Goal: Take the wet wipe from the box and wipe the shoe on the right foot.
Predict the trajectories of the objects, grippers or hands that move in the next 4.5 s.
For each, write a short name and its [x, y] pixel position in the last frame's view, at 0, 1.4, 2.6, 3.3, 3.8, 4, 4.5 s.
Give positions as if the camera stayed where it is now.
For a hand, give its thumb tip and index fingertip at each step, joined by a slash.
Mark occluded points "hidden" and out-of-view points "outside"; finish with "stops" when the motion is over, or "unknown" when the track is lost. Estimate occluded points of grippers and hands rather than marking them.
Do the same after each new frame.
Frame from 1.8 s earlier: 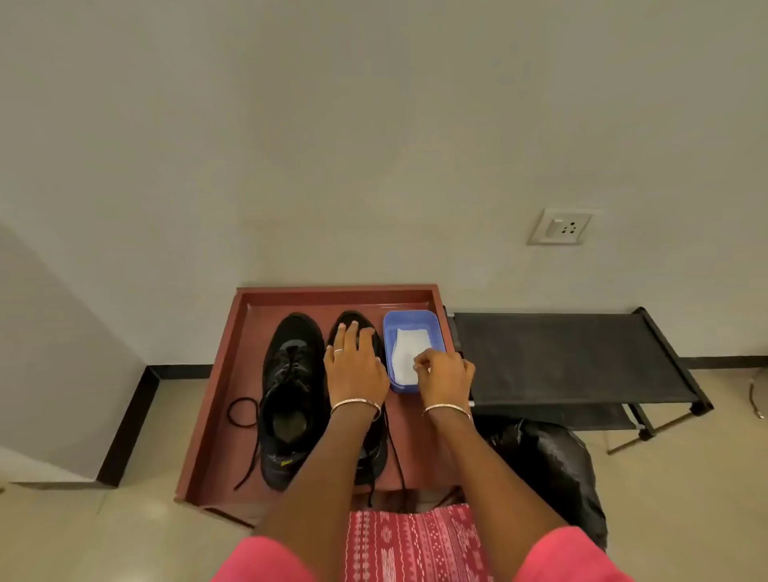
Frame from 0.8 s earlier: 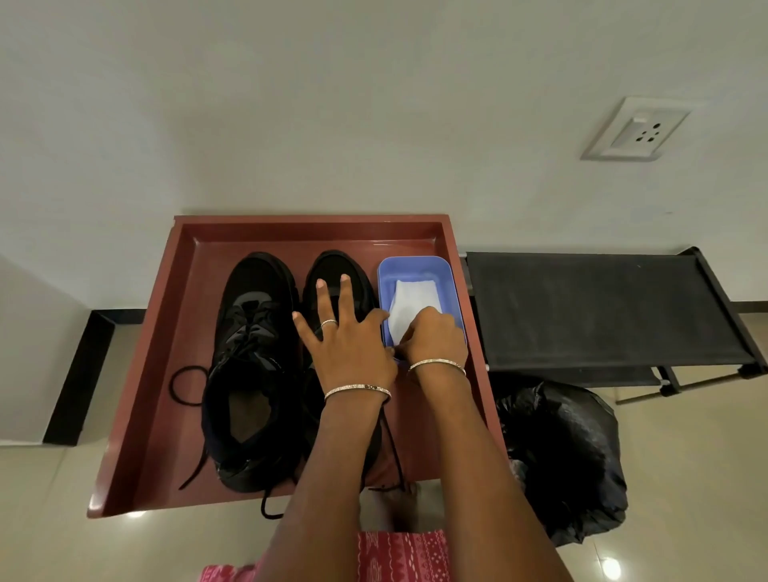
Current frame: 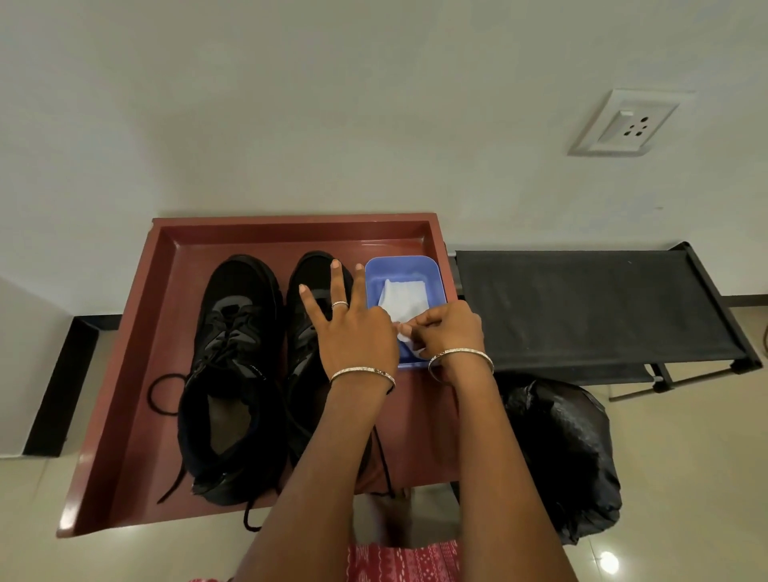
black lace-up shoe: [322, 362] [322, 362] [316, 333] hidden hidden hidden hidden
white wet wipe: [404, 306] [455, 308] [445, 315] hidden hidden hidden hidden
left hand: [387, 323]/[381, 338] [315, 345]/[333, 373] [288, 320]/[321, 309] unknown
right hand: [401, 327]/[405, 329] [467, 294]/[472, 320] [421, 302]/[430, 296] unknown

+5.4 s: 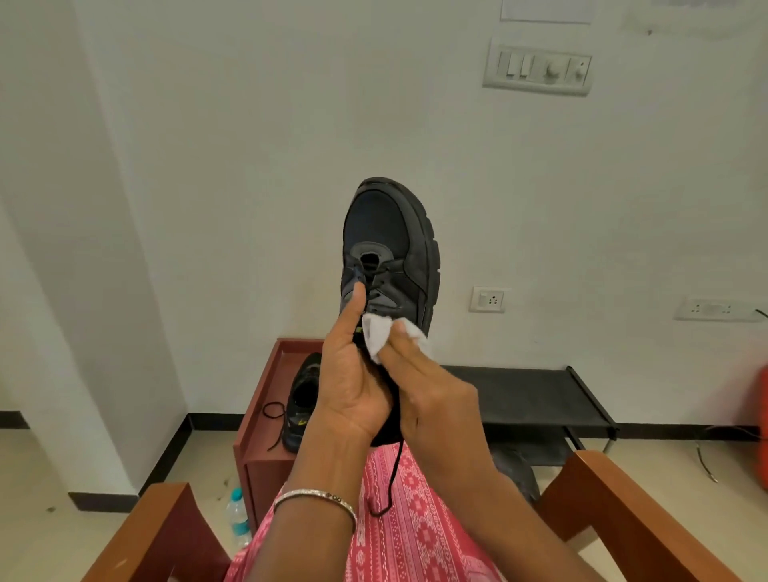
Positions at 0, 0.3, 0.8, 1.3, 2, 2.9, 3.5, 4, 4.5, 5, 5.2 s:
black lace-up shoe: [386, 302] [390, 302] [388, 317] [372, 329] [373, 329] [360, 340] [369, 332] [377, 340] stops
white wet wipe: [391, 334] [382, 312] [374, 327] [370, 356] [377, 340] [376, 372] [385, 349] [394, 331] [389, 331] [398, 322] [388, 331]
left hand: [365, 288]/[402, 289] [365, 299]/[402, 297] [356, 317]/[395, 313] [339, 323]/[380, 318] [346, 333]/[381, 331] [318, 329]/[364, 318] [330, 329]/[381, 329] [359, 340]/[390, 332] [363, 334]/[395, 332] [380, 341]/[408, 339] [375, 338]/[401, 338]
right hand: [394, 370]/[382, 333] [400, 326]/[395, 317] [392, 345]/[385, 329] [385, 376]/[377, 356] [374, 367]/[374, 344] [386, 401]/[375, 373] [379, 384]/[371, 353] [385, 371]/[378, 333] [383, 361]/[387, 336] [411, 334]/[411, 324] [399, 350]/[398, 332]

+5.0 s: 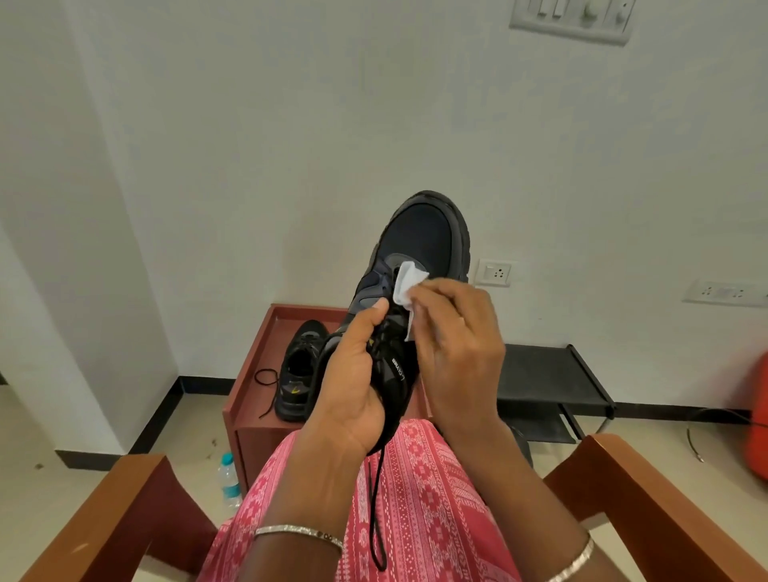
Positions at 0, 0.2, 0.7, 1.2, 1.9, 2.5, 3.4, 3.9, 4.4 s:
black lace-up shoe: [392, 310] [390, 306] [393, 309] [396, 313] [382, 314] [361, 317] [365, 313] [361, 313] [368, 320]
white wet wipe: [409, 286] [398, 296] [405, 302] [399, 311] [370, 375] [369, 370] [382, 308] [378, 300] [395, 286]
left hand: [387, 307]/[420, 306] [382, 303]/[413, 304] [384, 304]/[413, 305] [375, 303]/[411, 309] [355, 296]/[398, 308] [329, 291]/[366, 284] [341, 297]/[382, 296] [340, 296]/[379, 296] [355, 300]/[397, 299]
right hand: [424, 300]/[424, 290] [409, 318]/[409, 297] [421, 318]/[415, 294] [425, 321]/[415, 306] [357, 415]/[358, 378] [384, 416]/[369, 367] [372, 357]/[379, 309] [370, 345]/[376, 301] [382, 335]/[397, 283]

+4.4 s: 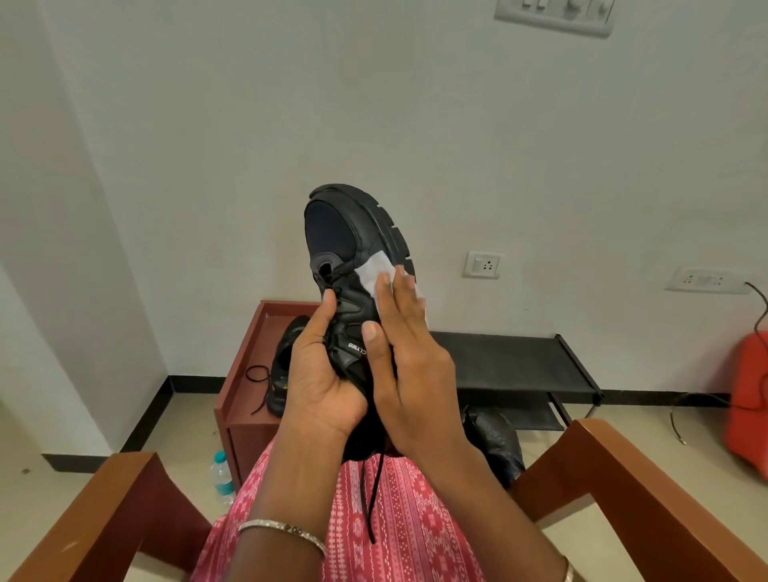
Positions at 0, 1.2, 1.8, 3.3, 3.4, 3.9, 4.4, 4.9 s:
black lace-up shoe: [358, 311] [356, 311] [359, 311] [345, 314] [342, 317] [337, 317] [350, 317] [361, 318]
white wet wipe: [384, 277] [388, 270] [389, 277] [377, 332] [376, 346] [357, 332] [378, 293] [392, 306]
left hand: [344, 291]/[386, 289] [341, 293]/[380, 289] [339, 292]/[380, 288] [311, 295]/[362, 293] [304, 296]/[349, 292] [303, 296]/[355, 296] [321, 299]/[373, 294] [338, 300]/[383, 297]
right hand: [372, 325]/[385, 274] [373, 319]/[389, 271] [373, 329]/[391, 278] [388, 368]/[388, 333] [385, 391]/[381, 346] [356, 378]/[358, 331] [367, 343]/[377, 293] [375, 355]/[389, 304]

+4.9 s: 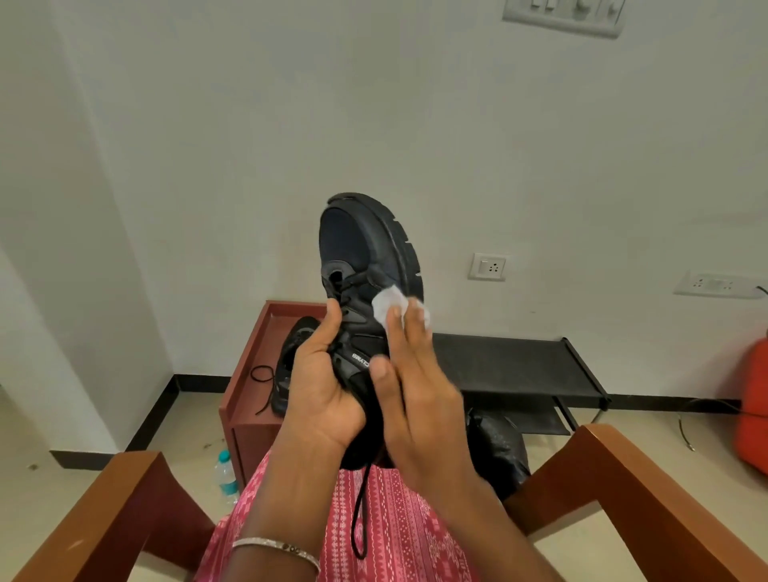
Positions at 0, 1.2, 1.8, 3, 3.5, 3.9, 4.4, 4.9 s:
black lace-up shoe: [366, 320] [380, 325] [380, 329] [378, 328] [378, 327] [373, 331] [380, 327] [380, 326]
white wet wipe: [397, 308] [398, 296] [403, 319] [424, 259] [418, 288] [415, 303] [432, 239] [438, 209]
left hand: [343, 301]/[389, 299] [342, 290]/[396, 302] [366, 305]/[401, 316] [367, 305]/[399, 306] [358, 302]/[394, 301] [353, 302]/[389, 303] [368, 305]/[400, 304] [371, 304]/[398, 301]
right hand: [380, 358]/[394, 306] [375, 348]/[386, 299] [382, 373]/[392, 320] [405, 307]/[421, 256] [397, 341]/[411, 287] [399, 355]/[414, 302] [408, 298]/[434, 243] [417, 263]/[443, 208]

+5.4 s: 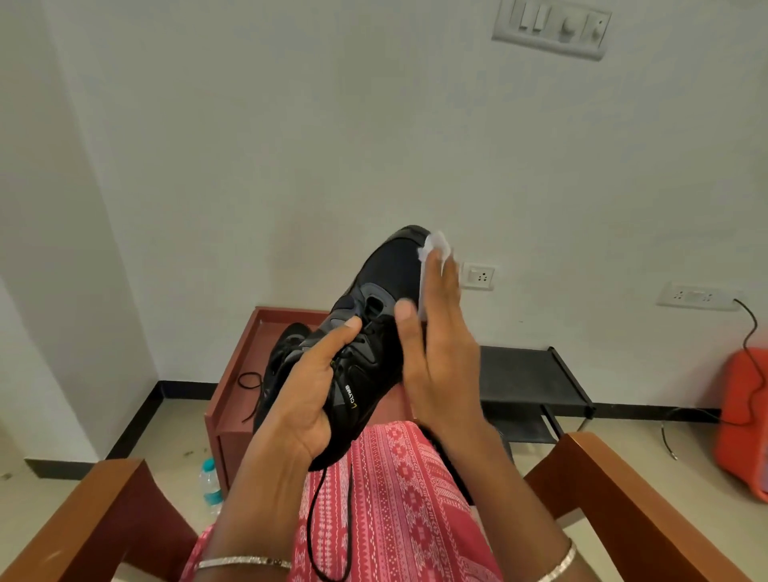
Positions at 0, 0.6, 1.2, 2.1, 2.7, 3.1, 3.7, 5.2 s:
black lace-up shoe: [364, 336] [361, 338] [348, 337] [341, 341] [329, 346] [328, 344] [319, 347] [328, 354]
white wet wipe: [433, 254] [433, 258] [437, 268] [411, 296] [409, 289] [400, 299] [426, 278] [414, 301]
left hand: [364, 322]/[386, 323] [363, 327]/[388, 329] [364, 327]/[376, 328] [375, 340]/[378, 334] [376, 348]/[379, 337] [369, 320]/[369, 323] [378, 344]/[369, 343] [385, 365]/[371, 374]
right hand: [405, 301]/[439, 246] [405, 306]/[440, 254] [409, 311]/[449, 257] [376, 349]/[399, 294] [394, 332]/[396, 286] [383, 339]/[383, 296] [420, 308]/[422, 277] [406, 316]/[400, 296]

